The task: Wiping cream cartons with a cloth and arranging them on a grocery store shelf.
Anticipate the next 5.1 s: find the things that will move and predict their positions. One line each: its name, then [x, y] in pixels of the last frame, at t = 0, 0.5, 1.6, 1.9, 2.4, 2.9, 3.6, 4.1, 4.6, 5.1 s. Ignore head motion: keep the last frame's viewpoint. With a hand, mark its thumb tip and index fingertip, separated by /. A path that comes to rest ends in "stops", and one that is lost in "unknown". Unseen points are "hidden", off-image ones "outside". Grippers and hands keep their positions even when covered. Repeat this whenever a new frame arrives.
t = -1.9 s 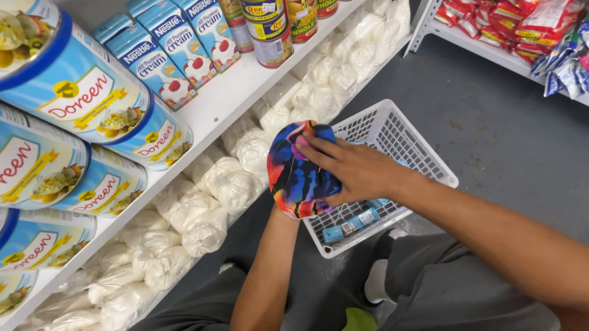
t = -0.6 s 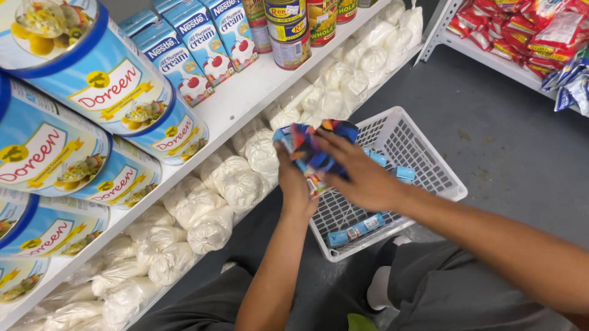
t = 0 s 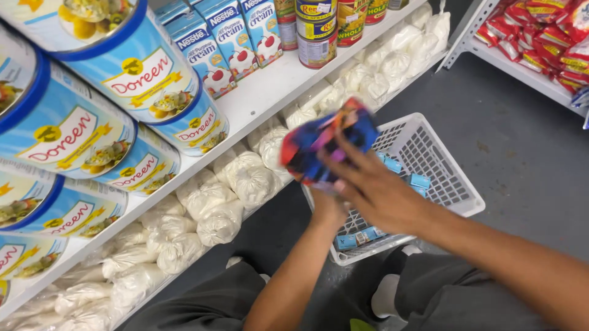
multicolored patterned cloth: [327, 145] [324, 136] [362, 176] [352, 176] [380, 144] [366, 170] [362, 169] [346, 182] [350, 157] [346, 121]
blue Nestle cream carton: hidden hidden [349, 140] [320, 140] [330, 143] [319, 142] [322, 145] [286, 140] [340, 79] [326, 129]
left hand: [333, 145]/[355, 148] [287, 133]/[290, 125] [338, 155]/[332, 102] [297, 136]/[296, 105] [344, 142]/[316, 119] [325, 139]/[310, 123] [331, 144]/[327, 132] [262, 141]/[282, 126] [354, 97]/[318, 66] [330, 121]/[318, 103]
right hand: [342, 182]/[323, 150] [343, 160]/[342, 139] [345, 154]/[344, 153] [331, 181]/[346, 187] [366, 157]/[368, 183] [353, 171]/[349, 195] [361, 161]/[356, 175] [320, 174]/[333, 177] [340, 123]/[334, 132] [337, 116]/[331, 121]

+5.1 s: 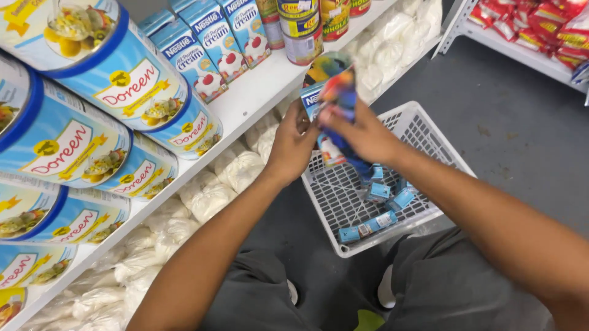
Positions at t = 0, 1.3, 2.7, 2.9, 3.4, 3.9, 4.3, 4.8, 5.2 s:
multicolored patterned cloth: [341, 110] [339, 159] [365, 172] [381, 158] [426, 146] [419, 153] [395, 151] [326, 161] [328, 148]
blue Nestle cream carton: [320, 120] [235, 59] [276, 41] [277, 52] [269, 52] stops
blue Nestle cream carton: [352, 234] [352, 234] [352, 234] [352, 234] [352, 234] [354, 216] [365, 173] [347, 184] [326, 198]
left hand: [324, 111]/[312, 93] [245, 37]/[195, 28] [278, 51]/[269, 63] [289, 55]/[273, 72] [360, 188]/[357, 182] [348, 224]/[343, 221] [363, 165]/[351, 167] [294, 126]/[305, 136] [314, 135]/[334, 143]
right hand: [330, 106]/[326, 112] [303, 153]/[312, 153] [335, 176]/[345, 164] [345, 155]/[362, 151] [400, 142]/[414, 122] [385, 149]/[397, 126] [361, 134]/[370, 134] [319, 136]/[304, 121] [326, 146]/[324, 122]

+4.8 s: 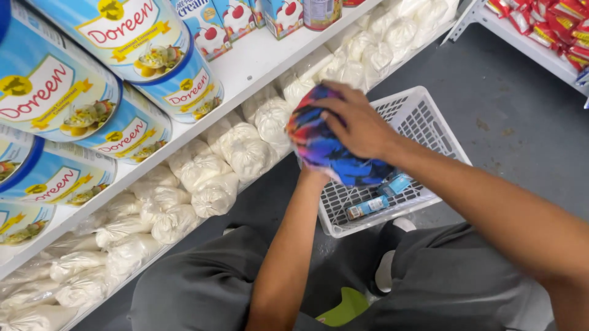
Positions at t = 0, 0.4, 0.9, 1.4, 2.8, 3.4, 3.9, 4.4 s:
multicolored patterned cloth: [329, 143] [332, 130] [354, 108] [342, 139] [383, 93] [356, 131] [360, 135] [353, 174]
blue Nestle cream carton: [358, 161] [344, 167] [357, 162] [343, 171] [359, 154] [323, 138] [340, 169] [305, 134]
left hand: [302, 102]/[308, 117] [318, 116]/[336, 127] [334, 119]/[360, 135] [303, 109]/[324, 110] [322, 123]/[360, 116] [332, 122]/[341, 121] [320, 123]/[337, 123] [285, 131]/[308, 125]
right hand: [324, 116]/[311, 99] [331, 128]/[330, 103] [344, 96]/[361, 98] [339, 144]/[324, 102] [371, 90]/[368, 84] [343, 130]/[357, 111] [340, 121]/[343, 93] [334, 164]/[328, 129]

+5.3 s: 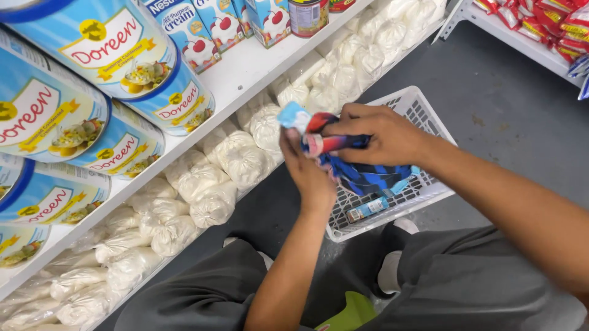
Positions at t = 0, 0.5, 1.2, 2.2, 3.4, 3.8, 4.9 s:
multicolored patterned cloth: [354, 161] [325, 149] [306, 161] [343, 170] [346, 151] [349, 152] [355, 158]
blue Nestle cream carton: [299, 124] [288, 125] [264, 140] [280, 128] [223, 21] [220, 15] [221, 20]
left hand: [296, 138]/[294, 123] [282, 134]/[278, 105] [259, 154]/[262, 119] [280, 126]/[254, 117] [251, 16]/[189, 9] [238, 42]/[194, 11] [242, 44]/[183, 40]
right hand: [338, 149]/[327, 128] [310, 142]/[304, 119] [294, 162]/[290, 117] [318, 157]/[314, 128] [333, 130]/[329, 134] [335, 133]/[332, 136] [334, 141]/[330, 141]

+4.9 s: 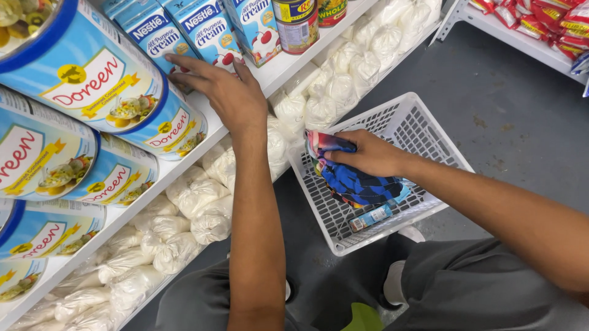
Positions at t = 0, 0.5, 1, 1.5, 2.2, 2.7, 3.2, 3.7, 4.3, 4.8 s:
multicolored patterned cloth: [354, 175] [356, 172] [358, 172] [359, 172] [363, 177] [362, 177] [362, 176] [363, 179] [377, 176] [428, 175]
blue Nestle cream carton: [256, 28] [253, 15] [251, 16] [250, 17] [249, 27] stops
left hand: [235, 60]/[173, 59] [278, 64]/[259, 32] [293, 71]/[261, 36] [295, 69]/[261, 32] [285, 81]/[249, 47] [277, 65]/[255, 22] [282, 61]/[247, 24] [280, 67]/[238, 34] [280, 68]/[225, 55] [366, 196]/[370, 177]
right hand: [332, 158]/[328, 157] [332, 155]/[328, 154] [337, 157]/[331, 154] [338, 157]/[333, 153] [341, 160]/[335, 156] [339, 164]/[333, 158] [342, 162]/[337, 158] [340, 164]/[337, 155] [355, 166]/[355, 158] [406, 161]/[408, 147]

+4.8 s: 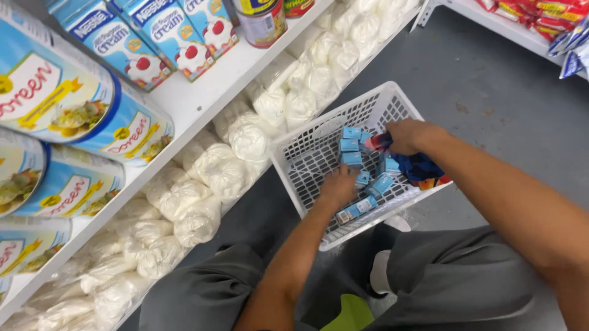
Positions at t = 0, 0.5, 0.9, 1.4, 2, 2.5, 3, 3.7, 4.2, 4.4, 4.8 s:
multicolored patterned cloth: [412, 164] [395, 163] [353, 136] [318, 165] [298, 173] [292, 189] [323, 156] [278, 175] [300, 179] [329, 117] [310, 132]
blue Nestle cream carton: [362, 179] [349, 184] [330, 151] [299, 167] [274, 152] [255, 140] [337, 195] [256, 132] [272, 134] [330, 170] [334, 188]
left hand: [353, 188]/[356, 168] [349, 188]/[342, 181] [316, 141]/[318, 135] [264, 133]/[283, 127] [269, 139]/[256, 122] [257, 151]/[245, 134] [317, 150]/[309, 129] [289, 141]/[302, 124] [250, 130]/[286, 120] [305, 131]/[312, 117] [311, 143]/[305, 122]
right hand: [390, 151]/[392, 136] [366, 149]/[370, 141] [337, 115]/[341, 117] [300, 156]/[298, 119] [303, 169]/[276, 134] [286, 173]/[277, 136] [306, 127]/[314, 108] [283, 200]/[257, 176] [309, 172]/[289, 141] [321, 112]/[314, 103] [310, 132]/[323, 114]

